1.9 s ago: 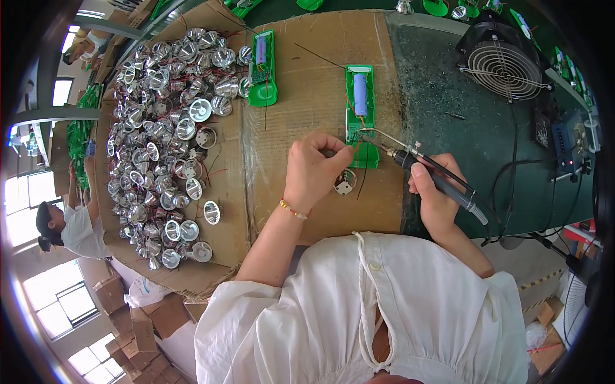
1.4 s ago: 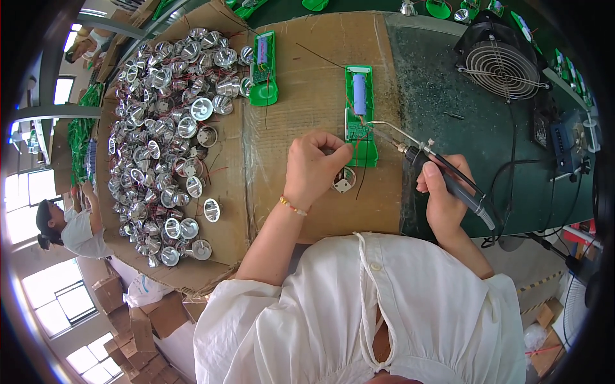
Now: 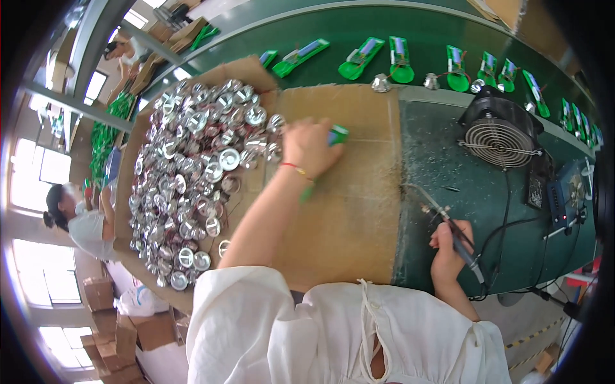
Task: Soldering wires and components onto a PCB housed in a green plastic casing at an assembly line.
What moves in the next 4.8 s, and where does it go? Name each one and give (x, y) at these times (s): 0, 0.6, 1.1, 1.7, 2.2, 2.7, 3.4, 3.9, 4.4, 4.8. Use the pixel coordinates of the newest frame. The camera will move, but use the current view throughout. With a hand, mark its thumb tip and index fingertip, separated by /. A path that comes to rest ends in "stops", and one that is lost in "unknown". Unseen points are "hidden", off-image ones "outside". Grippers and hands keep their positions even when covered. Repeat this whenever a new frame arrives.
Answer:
soldering iron with solder feeder: (454, 237) (455, 235) (447, 244) (414, 248) (414, 247) (414, 248) (420, 250) (416, 245) (411, 242) (417, 244)
green casing with PCB and battery: (324, 158) (357, 187) stops
silver LED reflector with wires: hidden hidden (280, 194) hidden hidden hidden (326, 244) stops
silver LED reflector with wires: hidden hidden (261, 201) (289, 203) stops
left hand: (342, 144)/(330, 128) (293, 155)/(285, 155) (253, 172)/(252, 171) (343, 210)/(336, 210) (346, 208)/(340, 210) (346, 209)/(339, 211) (347, 208)/(339, 211) (340, 207)/(334, 210) stops
right hand: (444, 223)/(447, 223) (445, 219)/(448, 220) (439, 229)/(441, 229) (395, 237)/(404, 235) (398, 235)/(405, 237) (399, 236)/(406, 237) (406, 237)/(412, 237) (398, 233)/(405, 234) (391, 230)/(400, 232) (401, 234)/(408, 233)

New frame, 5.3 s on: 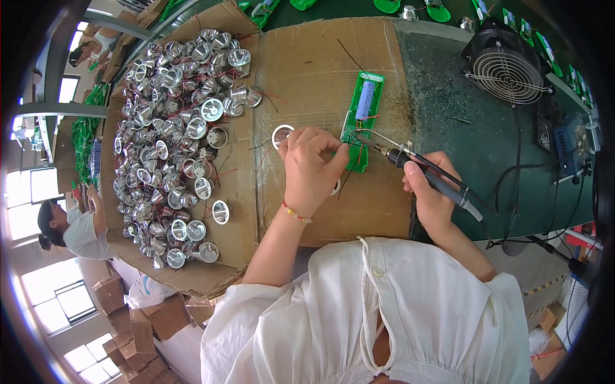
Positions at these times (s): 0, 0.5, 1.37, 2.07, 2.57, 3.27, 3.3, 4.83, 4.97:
soldering iron with solder feeder: (430, 176) (429, 177) (447, 181) (472, 187) (458, 190) (463, 173) (464, 177) (441, 188) (441, 187)
green casing with PCB and battery: (362, 122) (362, 122) (362, 122) (358, 119) outside outside stops
silver LED reflector with wires: (333, 187) (332, 186) (332, 187) (337, 184) (350, 15) (374, 5) stops
left hand: (342, 147)/(336, 151) (340, 145)/(334, 147) (338, 145)/(333, 146) (334, 142)/(328, 142) outside (356, 98)/(349, 97) (353, 116)/(343, 115) (353, 150)/(345, 159) (352, 149)/(346, 155)
right hand: (408, 163)/(413, 163) (409, 164)/(414, 165) (432, 168)/(436, 165) (461, 173)/(463, 171) (442, 179)/(448, 179) (448, 163)/(450, 166) (448, 163)/(451, 166) (420, 174)/(426, 173) (419, 174)/(426, 173)

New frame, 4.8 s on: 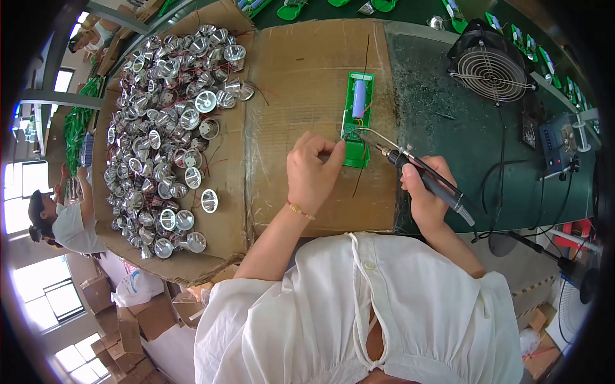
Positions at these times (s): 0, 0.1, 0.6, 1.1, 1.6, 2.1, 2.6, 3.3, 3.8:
soldering iron with solder feeder: (427, 180) (426, 179) (433, 179) (432, 181) (439, 180) (430, 177) (430, 174) (450, 173) (439, 174)
green casing with PCB and battery: (357, 119) (357, 119) (357, 119) (357, 119) (357, 119) (357, 119) (357, 119) (359, 120) (441, 21)
left hand: (341, 142)/(333, 152) (340, 142)/(334, 148) (349, 150)/(341, 155) (350, 152)/(343, 158) (350, 152)/(343, 157) (346, 144)/(340, 152) (346, 142)/(342, 150) (341, 144)/(335, 149) (427, 15)/(421, 15)
right hand: (406, 166)/(412, 166) (405, 166)/(412, 166) (414, 166)/(420, 167) (414, 167)/(420, 169) (422, 167)/(427, 165) (413, 163)/(418, 163) (413, 159)/(416, 161) (437, 160)/(442, 160) (426, 160)/(434, 163)

